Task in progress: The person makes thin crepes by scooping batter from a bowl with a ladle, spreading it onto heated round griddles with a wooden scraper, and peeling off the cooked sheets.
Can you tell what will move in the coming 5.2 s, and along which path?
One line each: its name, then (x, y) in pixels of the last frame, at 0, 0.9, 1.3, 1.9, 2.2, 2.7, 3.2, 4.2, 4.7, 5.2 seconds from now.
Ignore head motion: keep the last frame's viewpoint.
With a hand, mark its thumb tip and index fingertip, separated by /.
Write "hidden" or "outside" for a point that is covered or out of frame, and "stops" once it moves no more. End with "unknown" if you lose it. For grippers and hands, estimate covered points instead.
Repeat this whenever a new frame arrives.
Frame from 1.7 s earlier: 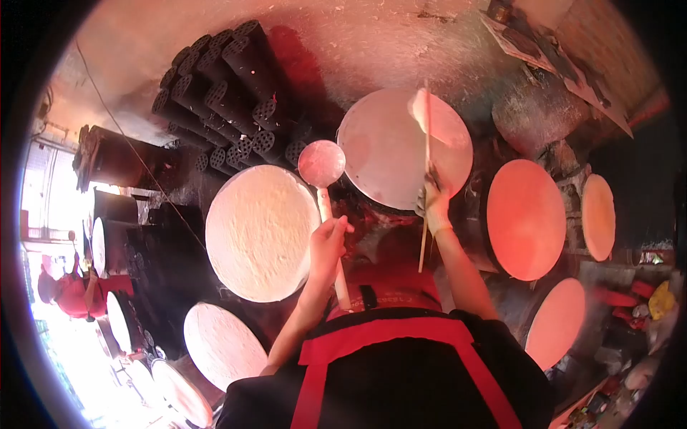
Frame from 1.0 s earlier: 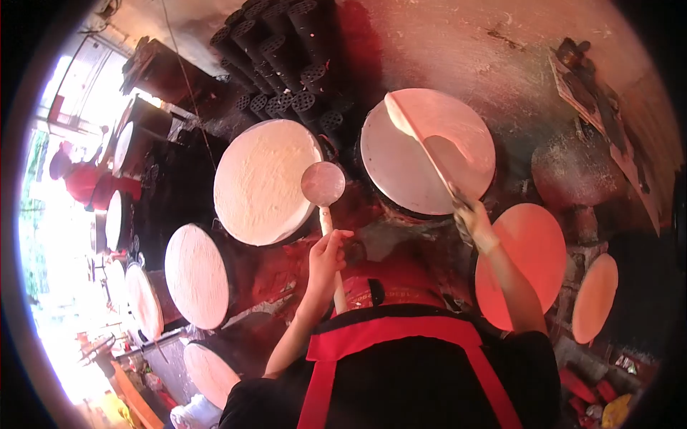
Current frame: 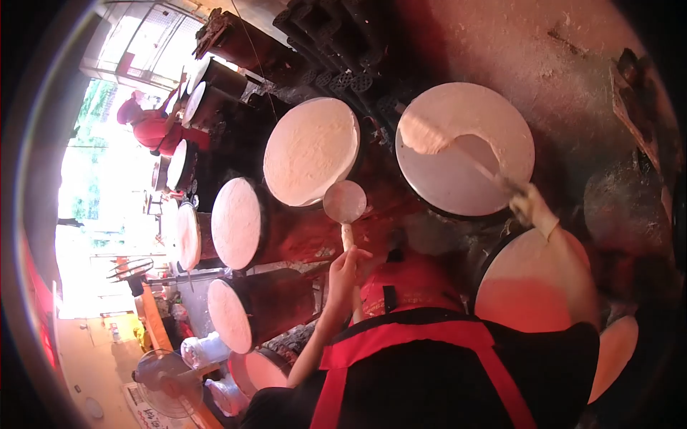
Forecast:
metal ladle with pale handle: (348, 234) (298, 232) (255, 246) (283, 253) (311, 259) (343, 263) (335, 246) (350, 229) (397, 187) (311, 235)
long wooden scraper: (474, 164) (460, 235) (369, 174) (393, 226) (426, 236) (494, 217) (445, 207) (441, 230) (422, 238) (471, 237)
left hand: (353, 246)/(369, 255) (300, 252)/(309, 258) (258, 264)/(268, 268) (287, 270)/(297, 275) (316, 274)/(326, 279) (346, 278)/(360, 278) (333, 262)/(341, 265) (352, 244)/(353, 246) (402, 185)/(397, 191) (312, 244)/(317, 246)
right hand: (511, 200)/(498, 181) (437, 293)/(431, 291) (362, 177)/(372, 169) (391, 244)/(392, 239) (423, 257)/(424, 251) (493, 220)/(490, 217) (441, 217)/(453, 206) (438, 262)/(446, 247) (420, 260)/(425, 250) (461, 256)/(472, 243)

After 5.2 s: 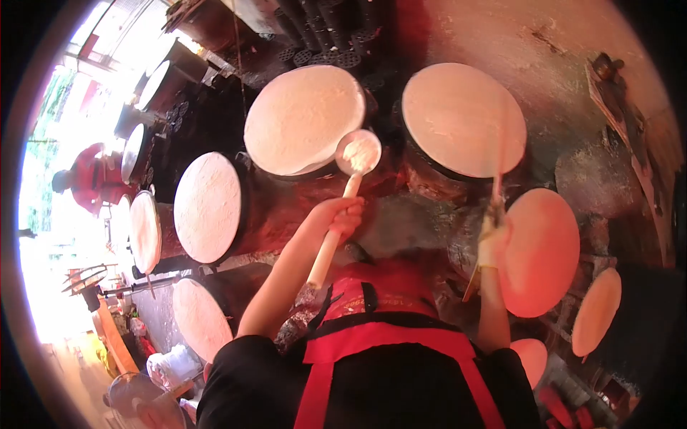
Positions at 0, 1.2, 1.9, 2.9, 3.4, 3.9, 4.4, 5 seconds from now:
metal ladle with pale handle: (352, 187) (217, 279) (213, 278) (206, 391) (207, 404) (250, 414) (234, 411) outside
long wooden scraper: (497, 191) (295, 59) (260, 65) (128, 259) (146, 285) (201, 376) (233, 403) (168, 428)
thin round crepe: (304, 119) (304, 119) (290, 127) (115, 216) (145, 234) (142, 227) stops
left hand: (353, 198)/(360, 199) (221, 287)/(223, 277) (217, 286)/(219, 277) (209, 392)/(209, 387) (210, 408)/(207, 401) (254, 418)/(251, 414) (233, 409)/(233, 409) outside
right hand: (491, 209)/(497, 197) (320, 63)/(327, 62) (299, 73)/(297, 69) (117, 231)/(113, 234) (144, 271)/(140, 268) (204, 372)/(202, 369) (239, 398)/(229, 401) (182, 412)/(169, 418)

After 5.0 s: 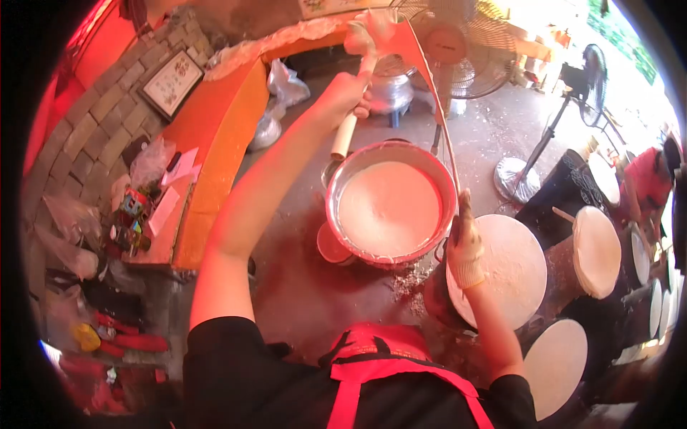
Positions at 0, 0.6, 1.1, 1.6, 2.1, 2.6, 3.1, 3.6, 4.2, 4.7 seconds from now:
metal ladle with pale handle: (367, 66) (446, 354) hidden outside hidden outside outside outside outside outside
long wooden scraper: (450, 150) (480, 376) hidden outside outside outside outside outside outside outside
left hand: (371, 70)/(373, 85) (442, 342)/(432, 356) unknown
right hand: (456, 222)/(467, 192) (430, 422)/(445, 414) unknown

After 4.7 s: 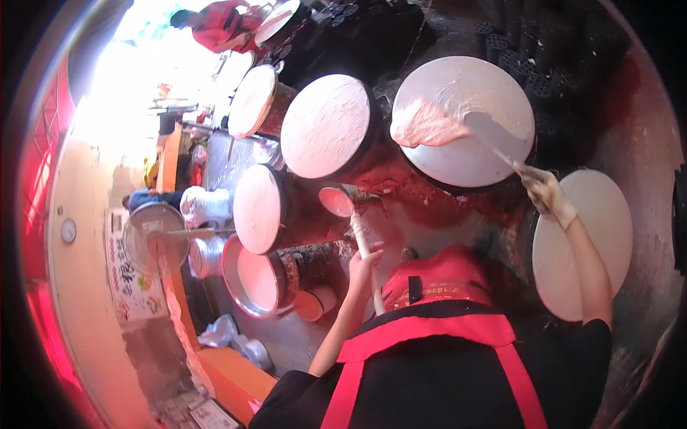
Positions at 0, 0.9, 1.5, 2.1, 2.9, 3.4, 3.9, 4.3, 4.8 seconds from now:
metal ladle with pale handle: (359, 230) (295, 260) (316, 254) (362, 239) (356, 232) (381, 199) (397, 165) (351, 195) (339, 228)
long wooden scraper: (499, 153) (377, 148) (384, 191) (482, 204) (493, 203) (472, 198) (459, 191) (444, 233) (486, 208)
left hand: (380, 252)/(381, 243) (307, 281)/(309, 271) (327, 281)/(329, 273) (372, 264)/(376, 262) (361, 248)/(362, 253) (387, 211)/(385, 217) (403, 163)/(401, 169) (359, 213)/(360, 215) (341, 237)/(344, 240)
right hand: (525, 175)/(516, 167) (374, 149)/(378, 145) (382, 197)/(386, 188) (489, 226)/(491, 211) (483, 208)/(492, 194) (477, 227)/(484, 213) (461, 204)/(461, 197) (444, 245)/(447, 232) (477, 248)/(490, 228)

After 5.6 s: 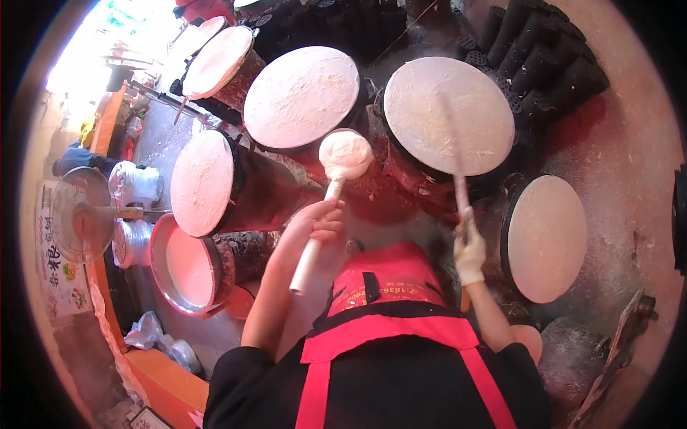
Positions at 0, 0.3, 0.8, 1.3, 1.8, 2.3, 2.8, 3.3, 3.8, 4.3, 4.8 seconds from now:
metal ladle with pale handle: (335, 190) (263, 235) (177, 333) (162, 315) (143, 284) (137, 282) (127, 286) (106, 229) (108, 176) (111, 159) (113, 158)
long wooden scraper: (460, 188) (399, 148) (193, 242) (185, 214) (197, 105) (164, 105) (139, 69) (142, 40) (222, 54) (261, 6) outside
thin round crepe: (202, 183) (202, 183) (202, 183) (202, 183) (202, 183) (184, 176) (154, 157) (129, 22) (197, 33) (219, 38) (220, 39)
left hand: (328, 200)/(340, 204) (264, 254)/(280, 248) (187, 342)/(190, 338) (165, 323)/(170, 319) (145, 298)/(149, 287) (139, 292)/(142, 284) (129, 291)/(133, 287) (107, 241)/(110, 232) (103, 189)/(110, 178) (106, 175)/(111, 159) (107, 174)/(113, 157)
right hand: (460, 225)/(468, 207) (404, 191)/(409, 178) (217, 227)/(196, 215) (199, 189)/(203, 185) (199, 110)/(204, 111) (177, 117)/(182, 116) (147, 75)/(155, 74) (149, 20)/(149, 19) (239, 25)/(238, 25) (259, 17)/(269, 16) (264, 1)/(268, 2)

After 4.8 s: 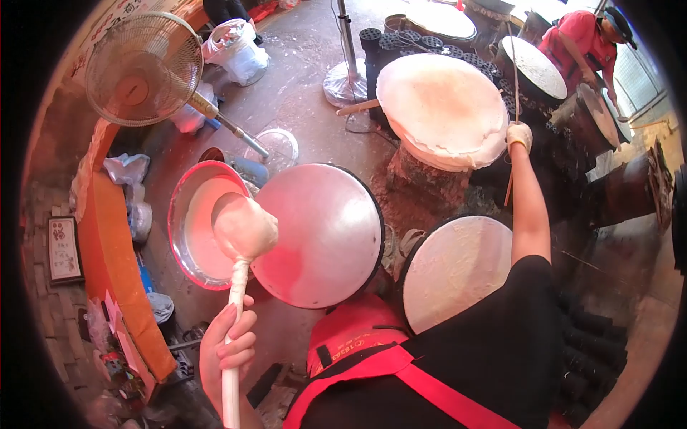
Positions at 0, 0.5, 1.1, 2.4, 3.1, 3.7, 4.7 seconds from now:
metal ladle with pale handle: (238, 280) (250, 265) (238, 266) (244, 225) (194, 320) (203, 330) (242, 376)
long wooden scraper: (516, 112) (512, 110) (407, 115) (321, 296) (300, 289) (280, 296) (300, 280)
left hand: (226, 308)/(246, 302) (236, 294)/(256, 285) (227, 291)/(245, 285) (234, 241)/(234, 236) (201, 330)/(201, 334) (212, 336)/(212, 340) (252, 376)/(256, 370)
right hand: (511, 123)/(510, 124) (501, 116)/(505, 121) (439, 128)/(436, 119) (315, 310)/(327, 297) (297, 288)/(297, 281) (278, 297)/(282, 282) (331, 292)/(326, 281)

